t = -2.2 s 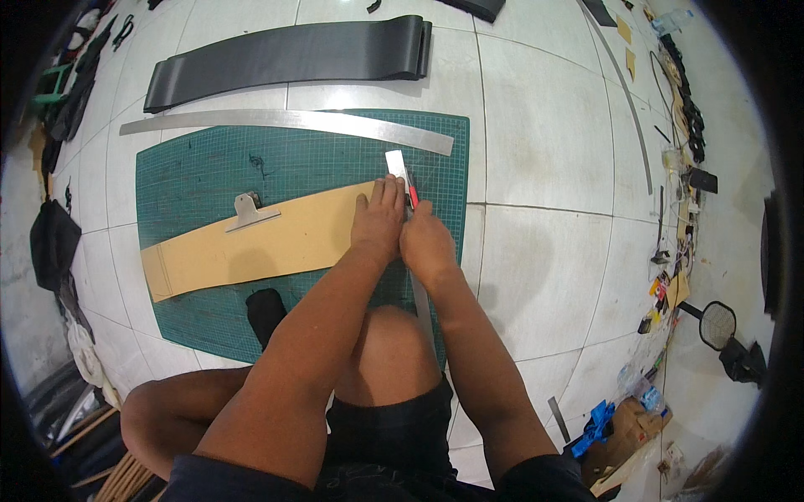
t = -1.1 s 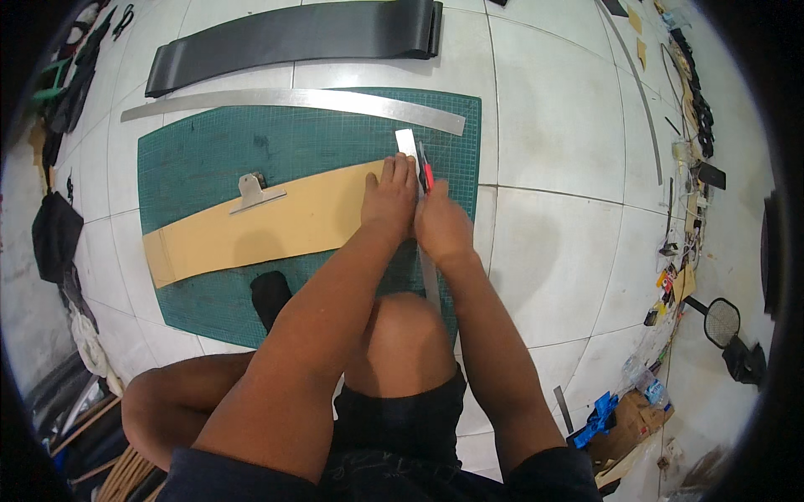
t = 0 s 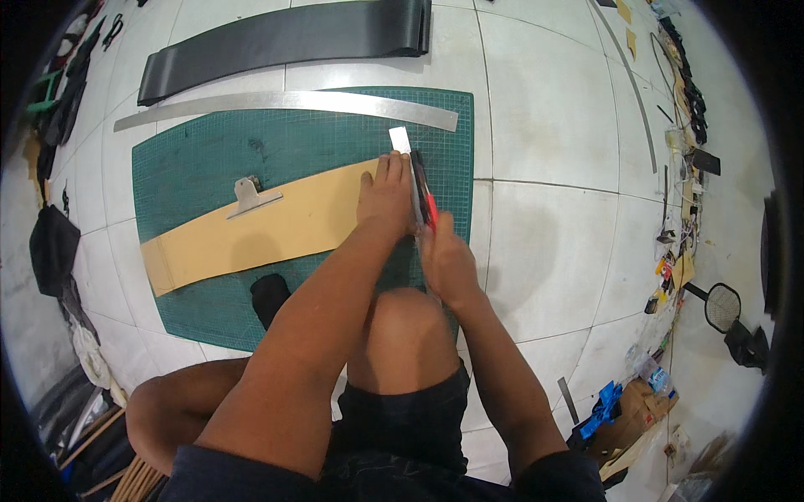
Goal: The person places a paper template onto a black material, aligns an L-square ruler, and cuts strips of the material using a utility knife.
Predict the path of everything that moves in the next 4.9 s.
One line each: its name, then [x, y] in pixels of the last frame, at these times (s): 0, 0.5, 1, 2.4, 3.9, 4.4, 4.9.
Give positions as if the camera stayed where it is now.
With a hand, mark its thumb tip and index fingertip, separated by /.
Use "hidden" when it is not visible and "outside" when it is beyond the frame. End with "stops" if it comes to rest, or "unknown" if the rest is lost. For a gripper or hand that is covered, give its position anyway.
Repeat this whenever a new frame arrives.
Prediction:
red utility knife: [431, 208] [467, 174] [416, 171] [436, 179] [438, 182] [415, 175] [419, 170]
shorter steel ruler: [418, 226] [419, 229] [419, 244] [418, 237] [418, 244] [420, 271] [422, 246]
black offcut strip: [420, 176] [471, 162] [530, 184] stops
left hand: [410, 223]/[400, 155] [410, 230]/[402, 156] [403, 207]/[399, 156] [407, 225]/[398, 156] [405, 225]/[397, 153] [406, 208]/[397, 154] [406, 220]/[401, 157]
right hand: [425, 232]/[434, 228] [450, 196]/[460, 193] [416, 194]/[428, 190] [437, 199]/[446, 197] [427, 184]/[425, 183] [415, 201]/[425, 201] [420, 196]/[430, 191]

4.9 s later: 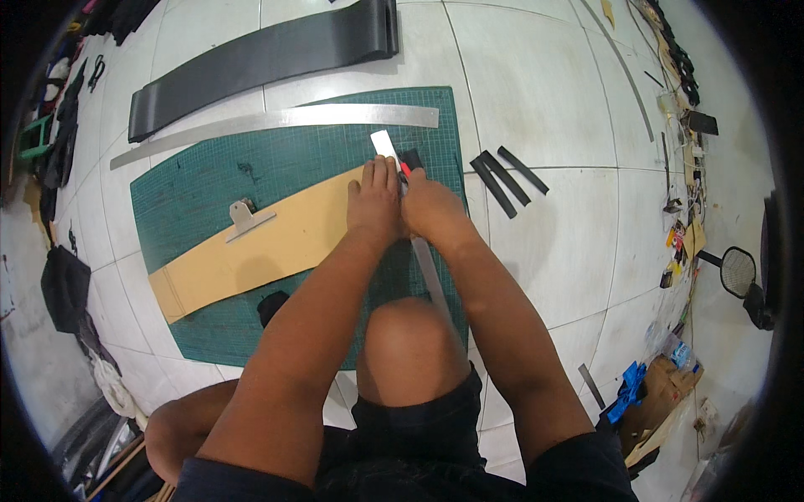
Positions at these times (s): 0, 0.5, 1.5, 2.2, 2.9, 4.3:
red utility knife: [406, 171] [447, 268] [433, 256] [446, 179] [416, 173] [407, 180]
shorter steel ruler: [420, 247] [418, 235] [414, 237] [417, 240] [397, 208] [394, 203]
right hand: [409, 197]/[419, 190] [451, 287]/[457, 283] [441, 273]/[447, 270] [437, 191]/[443, 191] [414, 191]/[424, 189] [412, 210]/[421, 205]

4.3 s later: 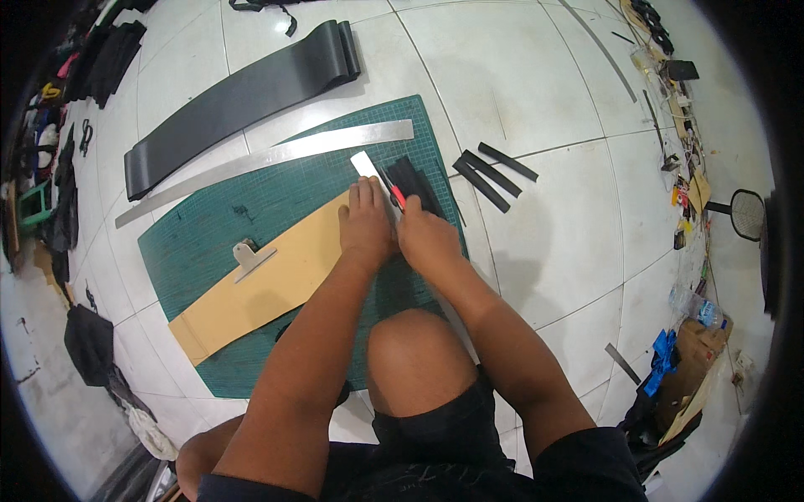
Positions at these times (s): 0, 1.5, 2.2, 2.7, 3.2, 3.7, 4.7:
red utility knife: [398, 196] [393, 189] [427, 215] [397, 188] [447, 255] [391, 186] [471, 236]
shorter steel ruler: [392, 220] [419, 263] [413, 243] [415, 250] [417, 256] [365, 170] [419, 257]
right hand: [408, 223]/[416, 217] [402, 210]/[406, 203] [429, 244]/[434, 236] [401, 212]/[407, 204] [448, 280]/[452, 272] [393, 206]/[399, 202] [456, 254]/[464, 251]

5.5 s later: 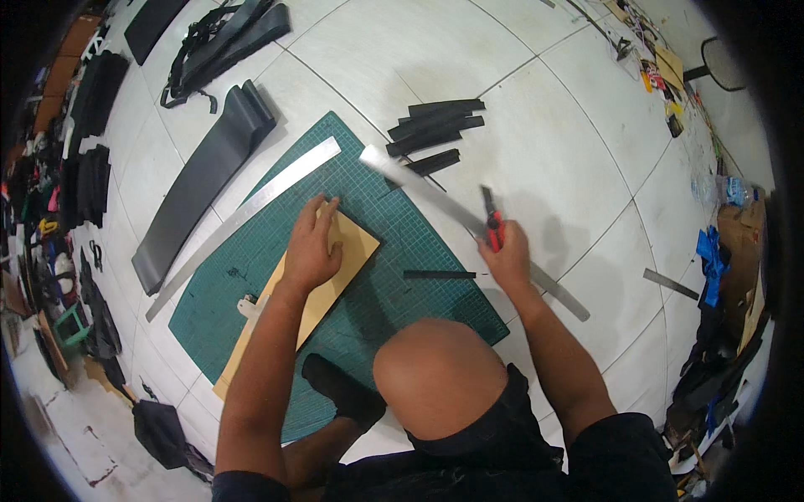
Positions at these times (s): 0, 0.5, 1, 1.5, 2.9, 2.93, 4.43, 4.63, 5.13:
red utility knife: [492, 223] [541, 179] [534, 178] [531, 177] [535, 186] stops
shorter steel ruler: [467, 220] [484, 186] stops
tan paper template clipped to black material: [308, 301] [298, 305] [300, 307] [293, 311] [119, 248] [129, 255] [294, 337] [289, 343] [262, 363]
left hand: [337, 244]/[335, 202] [332, 248]/[346, 217] [331, 247]/[341, 225] [330, 251]/[330, 237] unknown
right hand: [479, 240]/[494, 229] [523, 189]/[537, 190] [522, 190]/[537, 181] [522, 189]/[542, 174] [301, 249]/[305, 226] [304, 249]/[305, 225] [346, 288]/[337, 253] [355, 283]/[345, 250] [362, 268]/[353, 237]

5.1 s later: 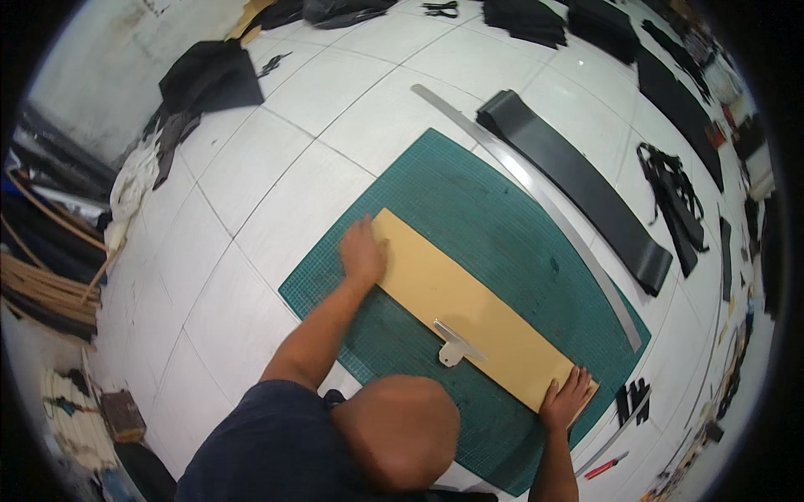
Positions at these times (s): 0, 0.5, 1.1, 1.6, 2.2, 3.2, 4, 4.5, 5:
tan paper template clipped to black material: [475, 314] [465, 306] [472, 284] [481, 294] [468, 316] [463, 338] [480, 304] [430, 304] [427, 312]
left hand: [384, 242]/[365, 226] [416, 261]/[395, 239] [428, 253]/[406, 232] [435, 250]/[418, 222] [396, 244]/[381, 226] unknown
right hand: [556, 382]/[577, 369] [560, 389]/[586, 371] [553, 390]/[577, 362] [565, 402]/[591, 370] [565, 397]/[596, 386] [580, 399]/[593, 398] [602, 363]/[625, 338] [402, 272]/[380, 246] [403, 292]/[374, 248]

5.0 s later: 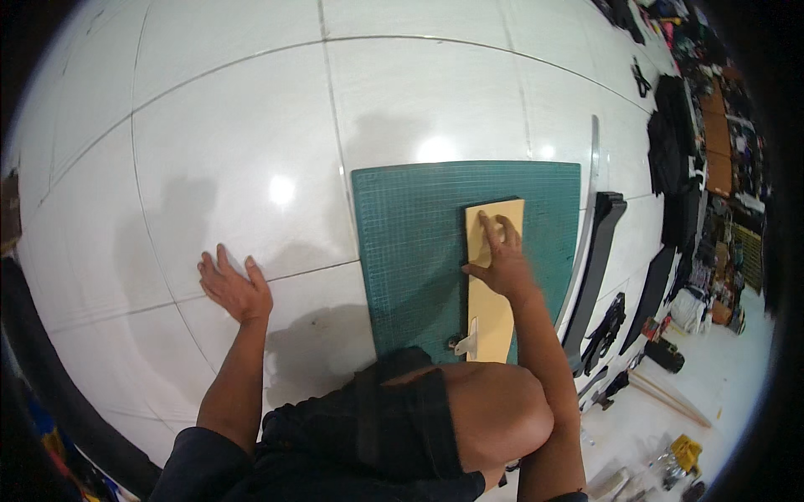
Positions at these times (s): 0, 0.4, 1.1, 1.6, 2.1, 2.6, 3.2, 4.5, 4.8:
shorter steel ruler: [481, 438] [481, 438] [481, 438] [481, 438] [481, 438] [481, 438] [481, 438] [465, 441] [484, 417]
tan paper template clipped to black material: [491, 314] [512, 300] [491, 330] [477, 318] [470, 314] [488, 362] [502, 364] [494, 355] [494, 355]
left hand: [248, 260]/[218, 247] [232, 234]/[209, 223] [487, 213]/[503, 179] [483, 219]/[502, 184] [472, 200]/[493, 171] [474, 388]/[494, 383] [468, 388]/[498, 385] [464, 388]/[485, 384] [468, 397]/[486, 389]
right hand: [470, 268]/[483, 213] [502, 318]/[524, 294] [481, 390]/[500, 389] [468, 386]/[488, 382] [468, 387]/[487, 381] [477, 380]/[496, 373] [486, 406]/[495, 405] [425, 442]/[421, 439] [430, 424]/[424, 421]

